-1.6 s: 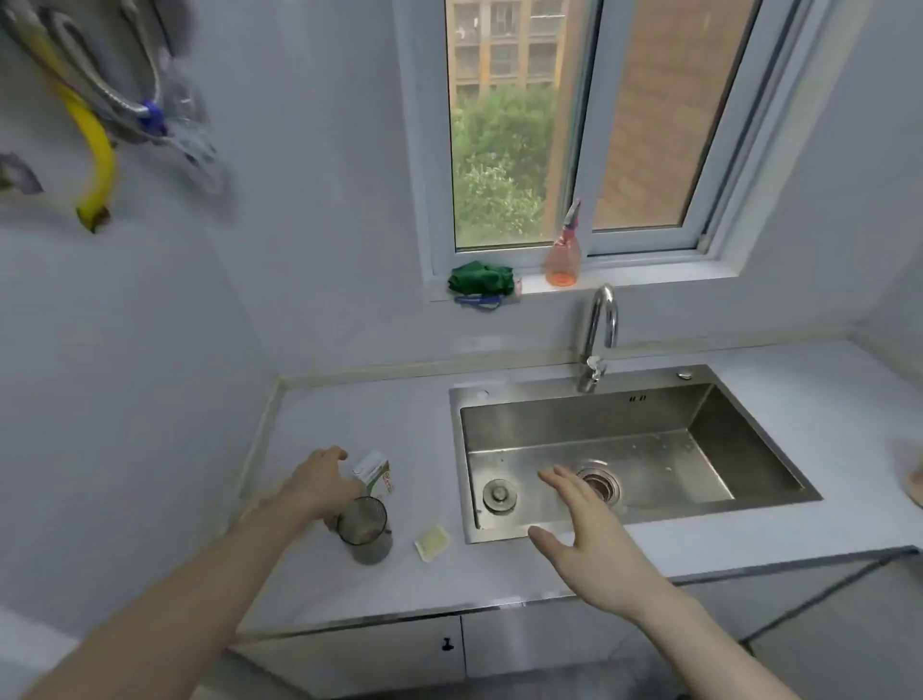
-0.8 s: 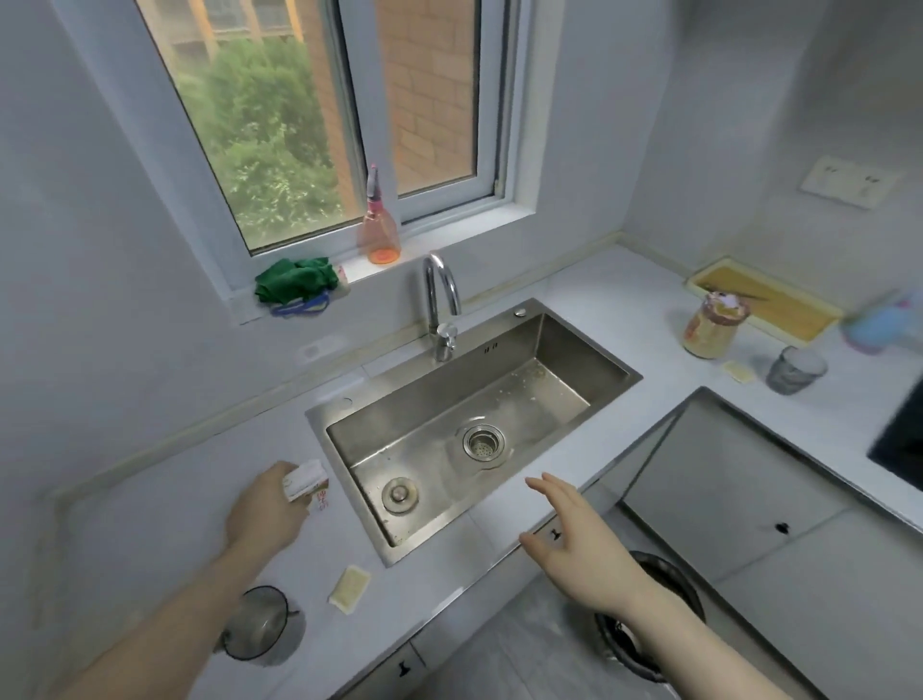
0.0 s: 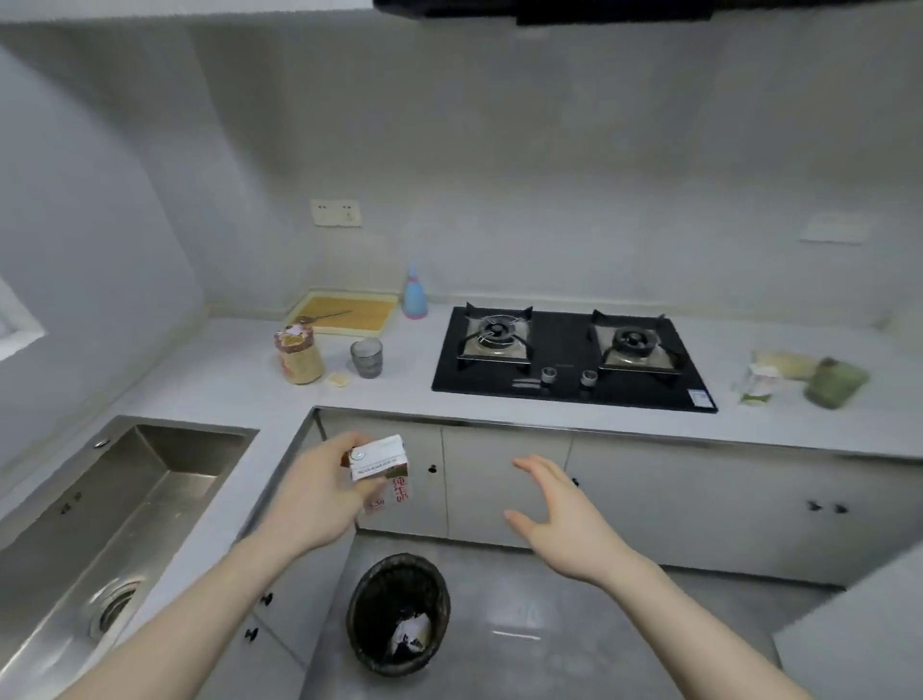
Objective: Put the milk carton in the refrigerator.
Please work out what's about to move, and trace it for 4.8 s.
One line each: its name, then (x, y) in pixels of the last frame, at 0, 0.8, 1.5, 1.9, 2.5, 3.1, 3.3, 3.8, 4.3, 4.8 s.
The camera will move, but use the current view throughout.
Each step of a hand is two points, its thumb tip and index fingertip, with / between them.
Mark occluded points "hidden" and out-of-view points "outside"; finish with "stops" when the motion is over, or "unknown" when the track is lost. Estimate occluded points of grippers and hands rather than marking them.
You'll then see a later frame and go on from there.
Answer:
small white milk carton: (381, 472) (617, 367) (720, 372) (719, 368) (749, 364) (772, 374) (775, 374) (786, 379) (802, 381) outside
small white milk carton: (759, 384) (759, 384) (759, 384) (757, 381) (779, 405) (776, 408) (786, 404) (787, 404) (793, 410) (916, 361)
white upper refrigerator door: (870, 635) (870, 635) (870, 635) (870, 635) (870, 635) (870, 635) (870, 635) (870, 635) (870, 635) outside
left hand: (381, 482)/(378, 457) (622, 365)/(626, 348) (724, 372)/(728, 359) (724, 368)/(725, 356) (754, 357)/(747, 350) (782, 372)/(770, 369) (802, 384)/(772, 372) (812, 394)/(777, 368) (815, 386)/(804, 366) outside
right hand: (509, 508)/(514, 456) (726, 405)/(739, 374) (829, 387)/(838, 369) (781, 377)/(781, 351) (802, 383)/(809, 386) (799, 385)/(799, 395) (813, 398)/(806, 398) (915, 402)/(905, 394) outside outside

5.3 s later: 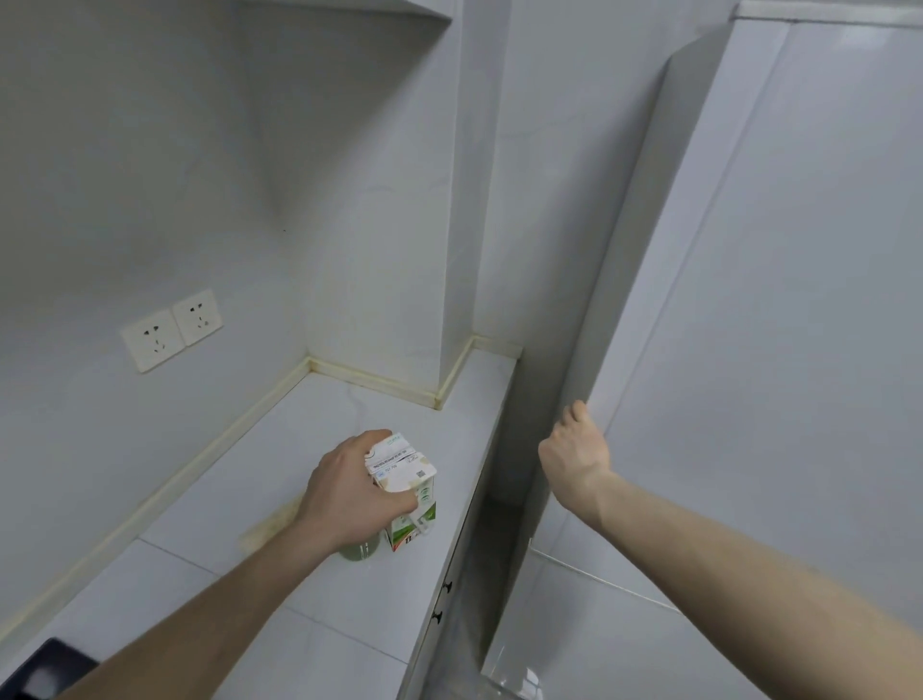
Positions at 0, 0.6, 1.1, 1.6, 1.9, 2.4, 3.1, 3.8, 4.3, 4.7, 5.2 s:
small white milk carton: (388, 462) (392, 515) (424, 630) (516, 535) (588, 468) (744, 416) (772, 305) (744, 300) stops
small white milk carton: (411, 501) (412, 568) outside (546, 615) (623, 536) (810, 447) (888, 314) (844, 316) (804, 305) (793, 303) (780, 304)
white upper refrigerator door: (779, 346) (873, 415) outside outside stops
left hand: (409, 497)/(402, 447) (414, 569)/(405, 501) outside/(448, 629) (550, 615)/(540, 523) (638, 520)/(613, 452) (869, 392)/(791, 373) (785, 266)/(782, 240) (743, 302)/(761, 259) (745, 295)/(757, 264) (743, 291)/(759, 265) (736, 304)/(757, 257)
right hand: (564, 464)/(573, 450) (567, 603)/(562, 604) outside/(584, 682) (624, 646)/(635, 575) (633, 589)/(654, 504) (771, 472)/(796, 437) (853, 312)/(882, 302) (819, 316)/(866, 306) (776, 300)/(825, 299) (770, 313)/(803, 303) (776, 327)/(794, 302)

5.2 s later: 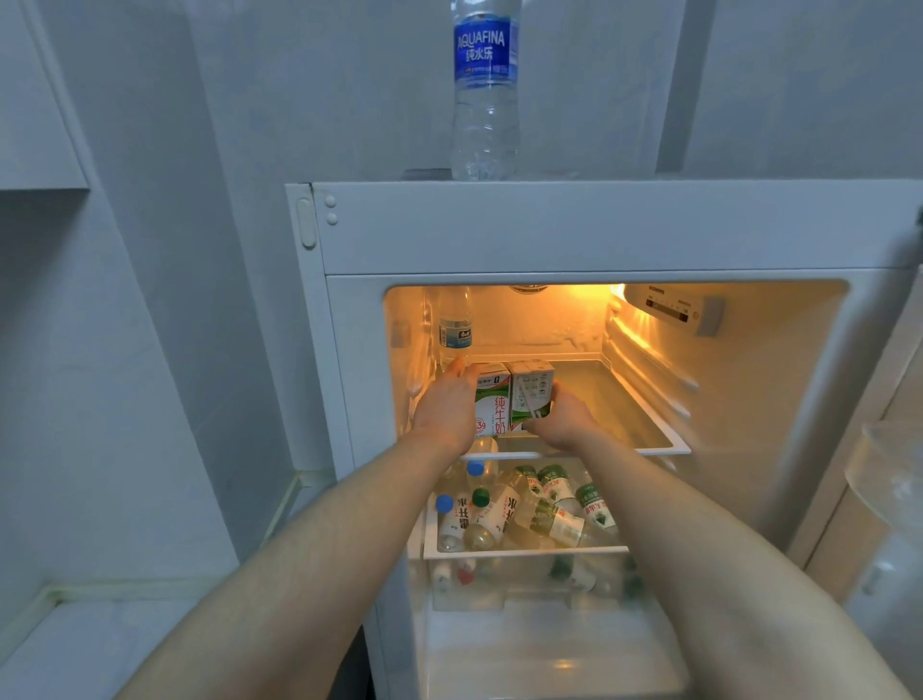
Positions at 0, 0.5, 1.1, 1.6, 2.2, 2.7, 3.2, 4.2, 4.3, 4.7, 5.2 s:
small white milk carton: (531, 395) (560, 398) (542, 404) (546, 404) (546, 404) (546, 404) (546, 404) hidden hidden hidden hidden
white upper refrigerator door: (873, 512) (873, 512) (873, 512) (873, 512) (873, 512) (873, 512) outside (572, 578) (558, 549) (556, 478) (540, 467)
left hand: (477, 417)/(482, 366) (465, 420)/(477, 355) (463, 433)/(473, 355) (413, 677)/(459, 602) outside unknown
right hand: (525, 425)/(537, 394) (557, 386)/(556, 356) (541, 386)/(543, 341) (562, 677)/(559, 618) outside outside outside outside outside outside outside/(404, 682)

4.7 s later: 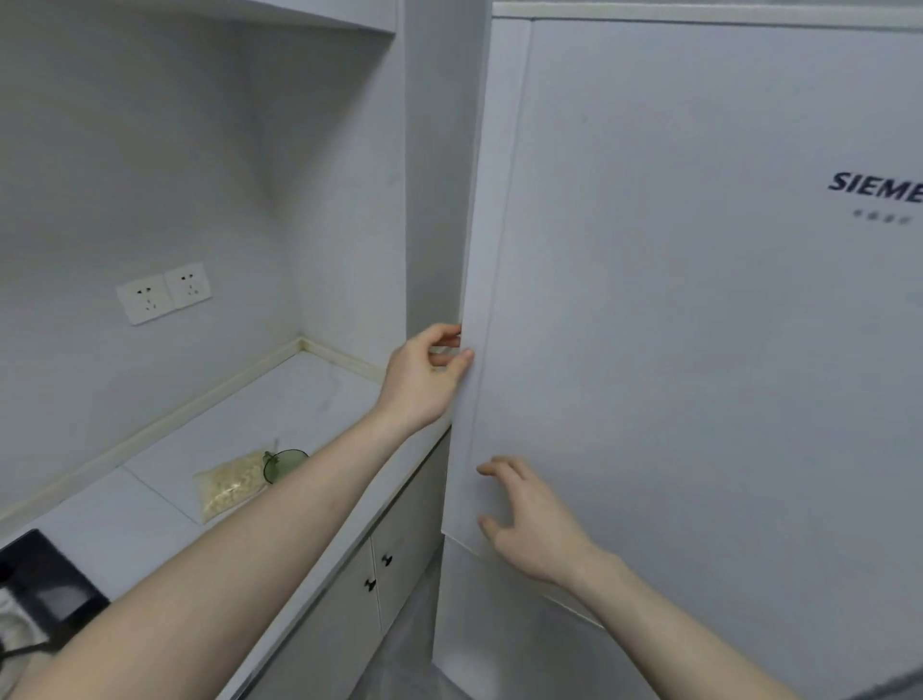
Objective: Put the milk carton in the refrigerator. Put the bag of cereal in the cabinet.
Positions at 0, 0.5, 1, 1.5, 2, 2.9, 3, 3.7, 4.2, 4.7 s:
white upper refrigerator door: (692, 354) (679, 336) (608, 325) (608, 325) hidden hidden hidden hidden hidden hidden
clear bag of cereal: (231, 483) (231, 483) (231, 483) (231, 483) (231, 483) (234, 478) (236, 479) (236, 484) (99, 533) outside
left hand: (469, 351)/(463, 331) (484, 356)/(473, 306) (380, 422)/(425, 371) (91, 653)/(114, 581) outside (39, 669)/(1, 614) (44, 644)/(4, 595) (47, 644)/(12, 612) outside outside
right hand: (483, 512)/(482, 464) (510, 488)/(505, 447) (455, 489)/(451, 452) (246, 532)/(238, 495) (199, 597)/(168, 577) (253, 435)/(262, 435) (254, 442)/(272, 433) (255, 455)/(266, 455) (73, 504)/(78, 507) outside

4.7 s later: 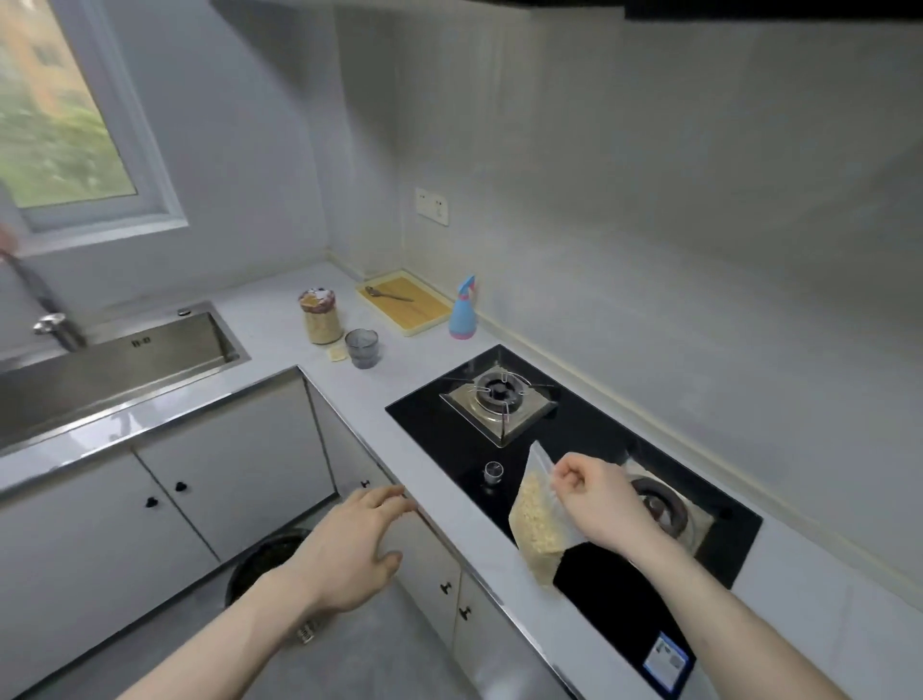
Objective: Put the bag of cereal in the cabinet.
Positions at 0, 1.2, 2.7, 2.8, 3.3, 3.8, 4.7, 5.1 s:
clear bag of cereal: (541, 520) (328, 335) hidden hidden (333, 313) stops
left hand: (398, 551)/(418, 497) (226, 357)/(236, 331) (196, 319)/(202, 304) (180, 324)/(187, 309) (13, 379)/(31, 360) outside outside outside
right hand: (568, 482)/(557, 493) (332, 302)/(332, 306) (313, 276)/(316, 271) (278, 283)/(277, 275) (71, 347)/(74, 334) outside outside outside

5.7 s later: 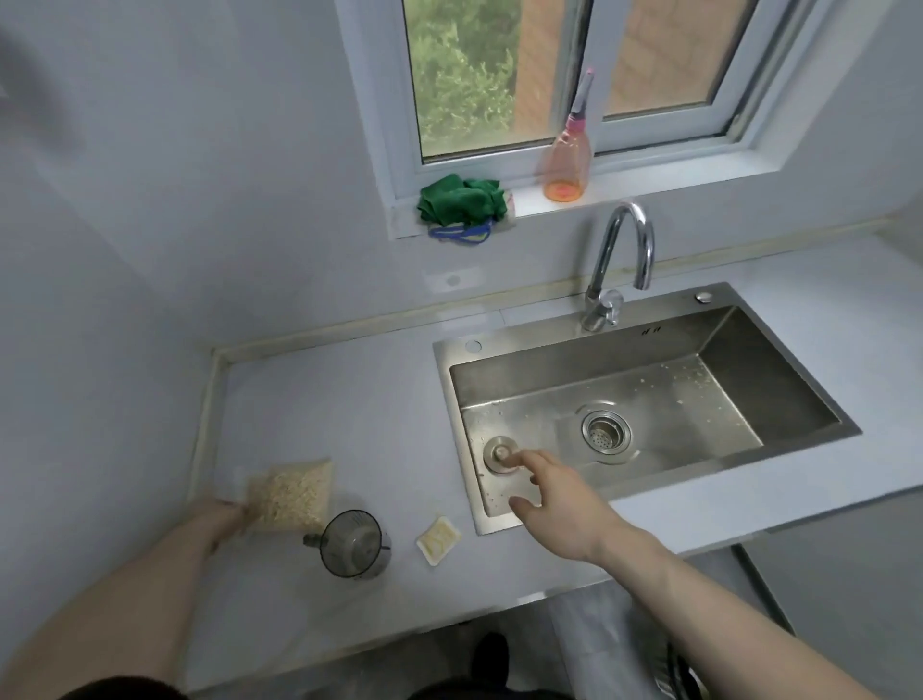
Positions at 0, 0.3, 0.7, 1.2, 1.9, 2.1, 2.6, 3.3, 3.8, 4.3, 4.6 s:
clear bag of cereal: (290, 497) (313, 469) (487, 408) (901, 463) outside outside outside outside outside hidden hidden
left hand: (249, 489)/(226, 510) (276, 440)/(277, 441) (452, 381)/(464, 384) (850, 403)/(863, 418) outside outside outside outside outside unknown
right hand: (514, 497)/(506, 461) (559, 503)/(549, 466) (731, 520)/(716, 479) outside outside outside outside outside outside unknown

